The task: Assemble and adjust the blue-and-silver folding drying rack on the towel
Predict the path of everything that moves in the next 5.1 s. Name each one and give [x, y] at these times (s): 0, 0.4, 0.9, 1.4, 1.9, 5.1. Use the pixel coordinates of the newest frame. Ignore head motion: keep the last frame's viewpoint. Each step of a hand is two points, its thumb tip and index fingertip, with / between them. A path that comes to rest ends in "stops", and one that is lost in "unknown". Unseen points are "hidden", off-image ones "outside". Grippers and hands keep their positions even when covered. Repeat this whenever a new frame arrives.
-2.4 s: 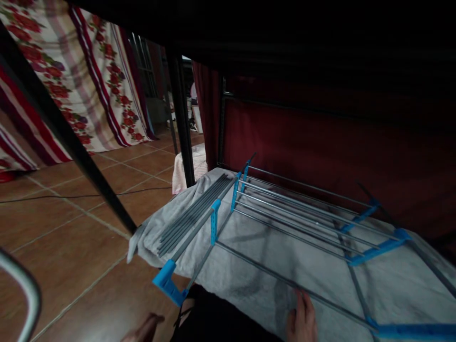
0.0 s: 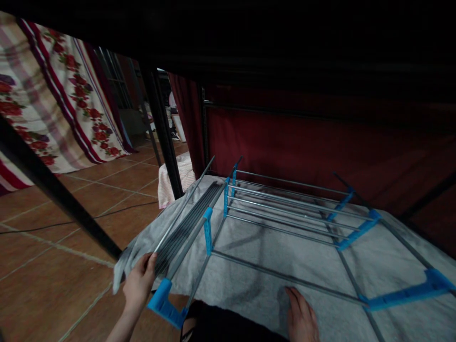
silver metal rod: hidden hidden hidden hidden [191, 216] [294, 297]
right hand: [293, 309]/[285, 291] [294, 310]/[285, 291] [294, 309]/[285, 291] [293, 311]/[283, 292] [293, 311]/[283, 292] [364, 293]/[359, 293]

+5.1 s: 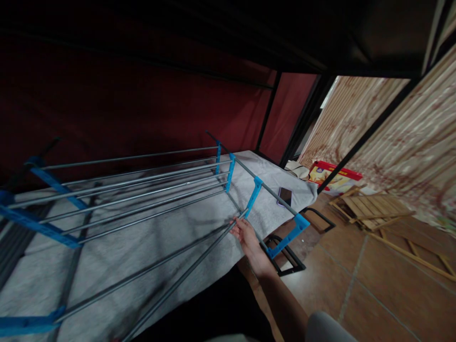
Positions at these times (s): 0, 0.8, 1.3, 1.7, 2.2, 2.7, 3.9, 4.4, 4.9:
silver metal rod: [194, 266] [182, 256] [170, 257] [173, 254] [172, 255] [180, 252] [174, 253] stops
right hand: [236, 219]/[235, 220] [234, 221]/[233, 222] [214, 241]/[213, 241] [195, 250]/[185, 243] [199, 245]/[185, 245] [199, 245]/[183, 244] [46, 329]/[37, 333] [44, 332]/[32, 331] [35, 335]/[43, 333]

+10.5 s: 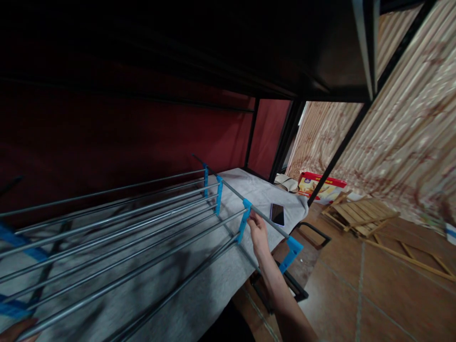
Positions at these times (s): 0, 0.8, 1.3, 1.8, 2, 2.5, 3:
blue-and-silver drying rack frame: [153, 245] [125, 277] [125, 277] [128, 270] [127, 271] [123, 275] [127, 273]
silver metal rod: [153, 262] [143, 274] [141, 282] [151, 272] [152, 273] [155, 270] [156, 269]
right hand: [248, 220]/[246, 212] [196, 260]/[192, 241] [164, 274]/[154, 266] [163, 273]/[153, 267] [163, 273]/[155, 267] [166, 273]/[157, 267] [168, 270]/[157, 266]

